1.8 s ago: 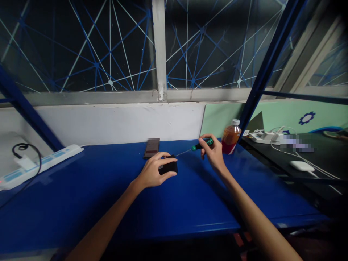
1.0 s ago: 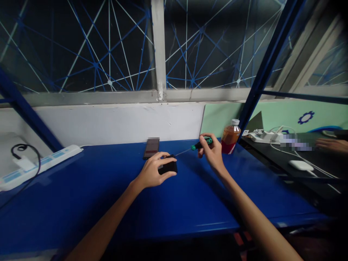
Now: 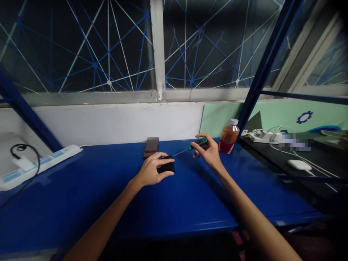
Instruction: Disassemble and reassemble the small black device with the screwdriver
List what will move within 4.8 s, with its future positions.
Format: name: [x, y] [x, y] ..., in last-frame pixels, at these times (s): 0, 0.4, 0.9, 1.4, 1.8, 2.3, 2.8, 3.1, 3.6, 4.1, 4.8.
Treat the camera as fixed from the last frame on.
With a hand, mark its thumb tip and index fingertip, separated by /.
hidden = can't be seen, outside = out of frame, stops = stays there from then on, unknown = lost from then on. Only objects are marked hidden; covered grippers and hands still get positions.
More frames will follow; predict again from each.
small black device: [164, 167] [162, 165] [161, 167] [161, 168] [161, 165] [160, 166] [160, 167] [161, 168] [162, 167] [163, 169] [158, 159]
green and black screwdriver: [191, 148] [189, 148] [191, 148] [186, 153] [187, 151] [185, 152] [185, 152] [185, 152] [187, 152] [189, 152] [190, 150]
left hand: [173, 172]/[175, 160] [172, 172]/[172, 158] [171, 174]/[170, 156] [171, 176]/[170, 158] [171, 167]/[170, 159] [170, 164]/[168, 165] [168, 163]/[169, 164] [169, 163]/[171, 164] [173, 170]/[174, 157] [173, 176]/[172, 157] [170, 165]/[168, 148]
right hand: [193, 143]/[196, 137] [191, 145]/[194, 138] [191, 144]/[195, 141] [186, 149]/[189, 146] [188, 147]/[191, 145] [187, 146]/[191, 145] [187, 147]/[191, 146] [187, 147]/[191, 144] [188, 147]/[192, 143] [190, 146]/[193, 143] [193, 143]/[197, 140]

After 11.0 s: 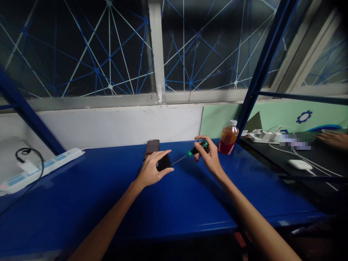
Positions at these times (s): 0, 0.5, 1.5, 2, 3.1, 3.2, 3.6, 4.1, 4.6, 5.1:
small black device: [162, 163] [163, 164] [162, 163] [162, 164] [164, 165] [165, 165] [164, 166] [165, 170] [166, 173] [165, 174]
green and black screwdriver: [190, 153] [192, 154] [190, 153] [190, 153] [193, 148] [192, 149] [192, 149] [192, 154] [191, 164] [190, 164]
left hand: [173, 168]/[172, 151] [175, 170]/[174, 152] [174, 168]/[172, 151] [174, 169]/[172, 151] [176, 172]/[175, 152] [176, 173]/[176, 152] [177, 173]/[176, 152] [177, 179]/[177, 155] [177, 184]/[177, 160] [178, 186]/[176, 165]
right hand: [196, 143]/[196, 139] [193, 144]/[196, 139] [194, 145]/[197, 137] [190, 147]/[196, 141] [195, 142]/[201, 140] [193, 144]/[200, 140] [193, 144]/[200, 141] [194, 147]/[197, 150] [191, 163]/[195, 168] [189, 166]/[193, 167]

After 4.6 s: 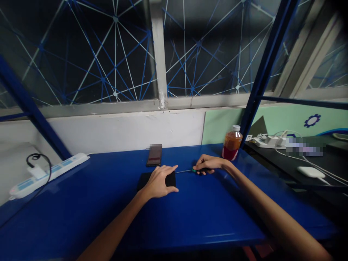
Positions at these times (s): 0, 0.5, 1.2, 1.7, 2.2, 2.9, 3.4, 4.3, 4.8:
left hand: [179, 192]/[179, 166] [180, 193]/[179, 171] [179, 193]/[179, 172] [182, 185]/[181, 167] stops
right hand: [193, 169]/[198, 175] [192, 173]/[196, 173] [194, 177]/[196, 172] [195, 169]/[199, 170] [194, 165]/[197, 168] [191, 171]/[196, 170] stops

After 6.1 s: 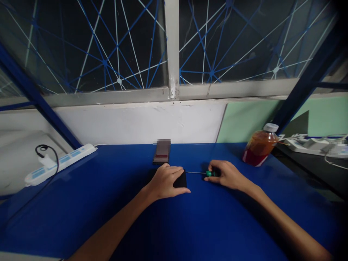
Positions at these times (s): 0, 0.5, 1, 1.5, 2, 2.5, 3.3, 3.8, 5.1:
green and black screwdriver: [208, 173] [208, 172] [210, 171] [213, 167] [213, 168] [213, 172] [208, 182] stops
left hand: [192, 194]/[186, 173] [191, 197]/[188, 175] [193, 202]/[192, 176] [195, 201]/[195, 174] [188, 195]/[191, 172] [185, 187]/[189, 171] stops
right hand: [205, 178]/[211, 173] [205, 176]/[210, 174] [206, 174]/[212, 174] [209, 170]/[214, 170] [209, 171]/[216, 171] [210, 174]/[218, 178] [207, 184]/[221, 189] [206, 184]/[220, 189] [205, 187]/[213, 185]

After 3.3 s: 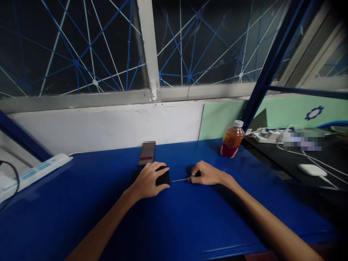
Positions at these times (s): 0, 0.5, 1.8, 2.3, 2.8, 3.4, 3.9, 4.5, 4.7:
left hand: [169, 185]/[171, 169] [169, 185]/[171, 169] [169, 185]/[171, 169] [169, 185]/[171, 169] [168, 184]/[170, 169] [170, 183]/[171, 169] [170, 185]/[174, 169] [169, 184]/[174, 178] [169, 184]/[173, 180]
right hand: [189, 180]/[202, 183] [189, 181]/[200, 182] [187, 183]/[195, 180] [189, 186]/[194, 177] [189, 184]/[198, 180] [190, 185]/[197, 181] stops

